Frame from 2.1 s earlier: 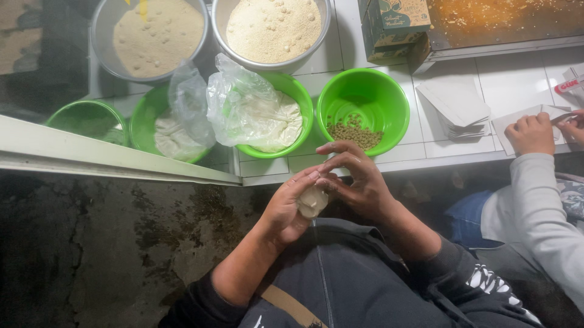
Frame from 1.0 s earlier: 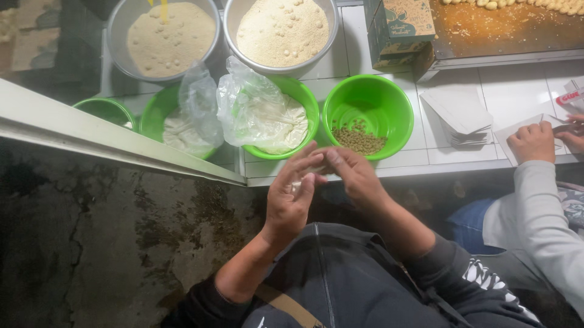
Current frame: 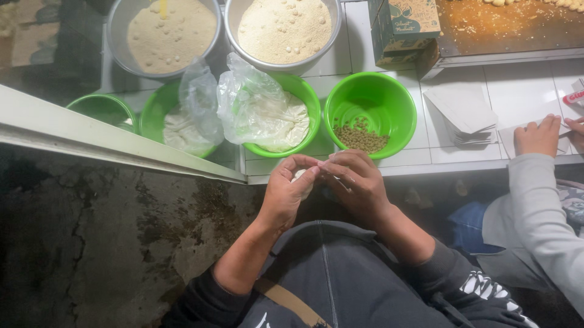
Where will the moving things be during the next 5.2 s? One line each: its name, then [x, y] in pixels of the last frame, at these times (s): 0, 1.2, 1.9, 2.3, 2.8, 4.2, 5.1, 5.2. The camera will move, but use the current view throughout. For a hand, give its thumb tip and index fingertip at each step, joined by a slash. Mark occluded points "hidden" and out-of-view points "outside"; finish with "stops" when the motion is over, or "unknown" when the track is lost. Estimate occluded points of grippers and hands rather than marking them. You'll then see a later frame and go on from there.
lump of white dough: [302, 181] [304, 194] [306, 196] [310, 195] [314, 198] [289, 178] [298, 183] [300, 187]
left hand: [314, 167]/[317, 162] [323, 184]/[329, 175] [314, 172]/[321, 161] [318, 172]/[324, 163] [317, 170]/[325, 166] [291, 169]/[301, 155] [310, 170]/[314, 164] [309, 170]/[314, 165]
right hand: [323, 175]/[322, 164] [368, 144]/[368, 140] [346, 141]/[347, 136] [325, 181]/[326, 169] [326, 182]/[328, 170] [308, 179]/[297, 171] [320, 178]/[317, 164] [324, 176]/[321, 164]

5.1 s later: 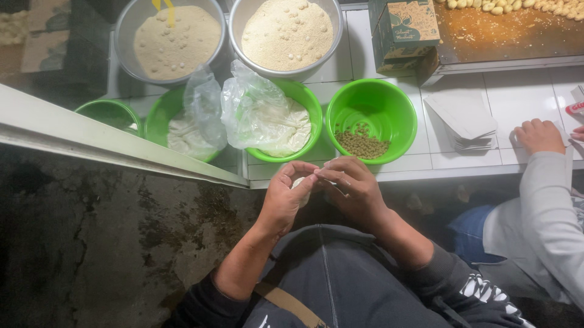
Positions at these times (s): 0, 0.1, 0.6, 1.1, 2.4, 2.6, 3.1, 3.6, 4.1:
lump of white dough: [300, 189] [303, 193] [305, 196] [301, 191] [311, 198] [314, 200] [317, 207] [314, 211] [291, 188]
left hand: [312, 176]/[316, 170] [311, 175]/[316, 171] [316, 178]/[323, 169] [322, 185]/[326, 178] [318, 173]/[326, 167] [318, 172]/[325, 169] [322, 179]/[336, 170] [320, 185]/[337, 177] [295, 174]/[307, 165]
right hand: [322, 184]/[320, 170] [326, 182]/[323, 170] [333, 178]/[327, 167] [361, 138]/[361, 133] [327, 176]/[328, 166] [327, 183]/[330, 166] [331, 186]/[333, 174] [334, 178]/[333, 166] [313, 180]/[300, 175]

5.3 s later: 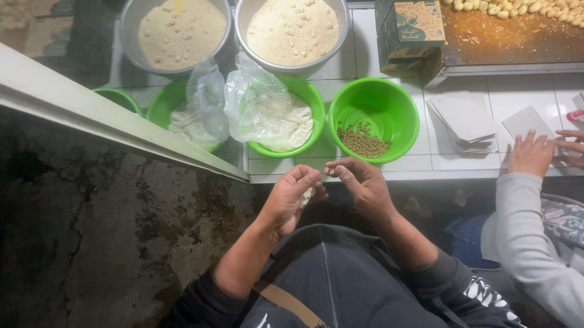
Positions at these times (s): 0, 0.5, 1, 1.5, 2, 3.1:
left hand: [315, 173]/[318, 172] [311, 175]/[318, 165] [315, 186]/[319, 176] [306, 177]/[312, 164] stops
right hand: [337, 171]/[329, 164] [361, 136]/[357, 124] [364, 140]/[365, 136] [365, 144]/[364, 141] [337, 162]/[331, 154] [322, 187]/[321, 175]

